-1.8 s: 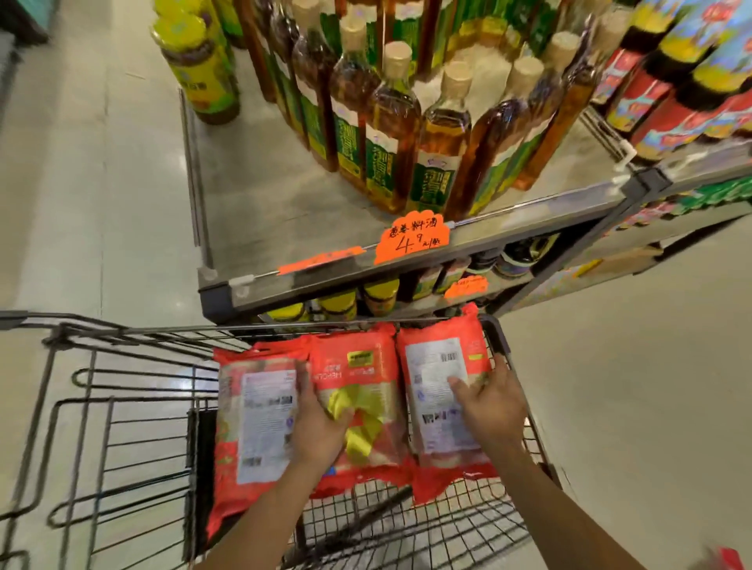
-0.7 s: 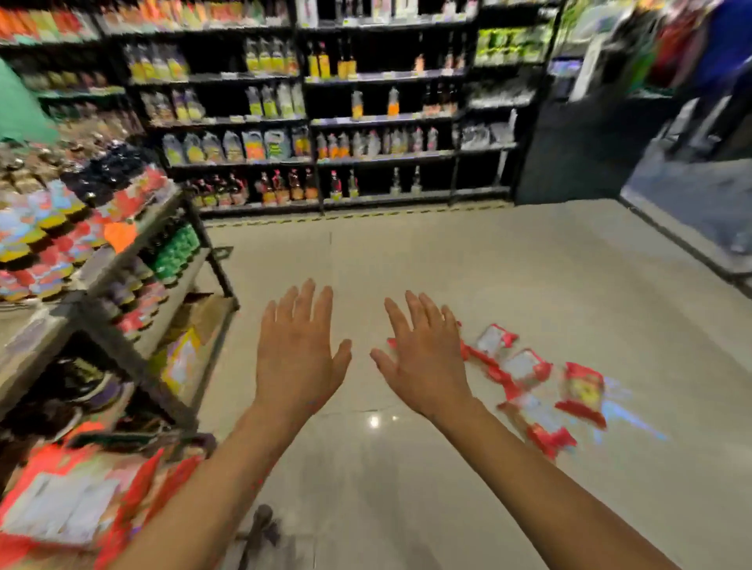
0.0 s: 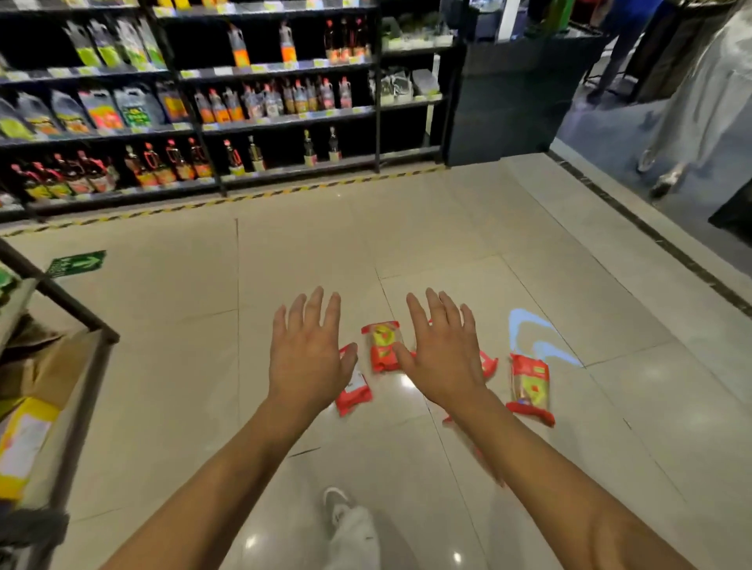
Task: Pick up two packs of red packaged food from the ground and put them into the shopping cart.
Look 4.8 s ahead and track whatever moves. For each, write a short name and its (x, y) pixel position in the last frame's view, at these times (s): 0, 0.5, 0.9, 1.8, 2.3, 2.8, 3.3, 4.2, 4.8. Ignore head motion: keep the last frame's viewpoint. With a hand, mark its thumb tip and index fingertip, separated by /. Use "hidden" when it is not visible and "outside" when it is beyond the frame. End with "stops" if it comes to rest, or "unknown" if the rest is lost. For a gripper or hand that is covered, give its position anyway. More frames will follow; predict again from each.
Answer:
red food pack with white label: (351, 383) (351, 383) (346, 379) (302, 299) (179, 226) hidden hidden outside hidden
red food pack with gold leaf: (383, 347) (383, 347) (383, 344) (363, 273) (293, 174) outside hidden outside hidden
left hand: (354, 345)/(330, 297) (344, 319)/(332, 300) (348, 373)/(329, 370) (303, 294)/(281, 291) (195, 227)/(132, 227) unknown
right hand: (396, 340)/(414, 301) (377, 301)/(388, 288) (381, 342)/(393, 335) (363, 267)/(377, 250) (299, 163)/(316, 125) outside unknown

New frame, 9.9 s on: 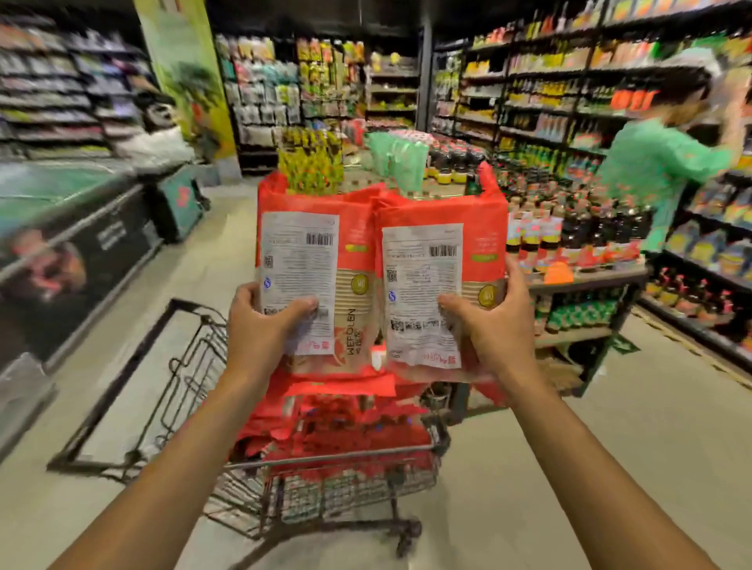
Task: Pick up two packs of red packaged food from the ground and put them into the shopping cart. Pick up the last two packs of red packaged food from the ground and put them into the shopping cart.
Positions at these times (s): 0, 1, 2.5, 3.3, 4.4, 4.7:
red food pack with white label: (317, 286) (253, 354) hidden hidden hidden hidden
red food pack with white label: (442, 288) (391, 368) (376, 359) stops
left hand: (313, 301)/(280, 287) (254, 348)/(241, 353) (417, 336)/(443, 293) unknown
right hand: (441, 303)/(479, 256) (382, 354)/(402, 350) (437, 349)/(494, 316) unknown

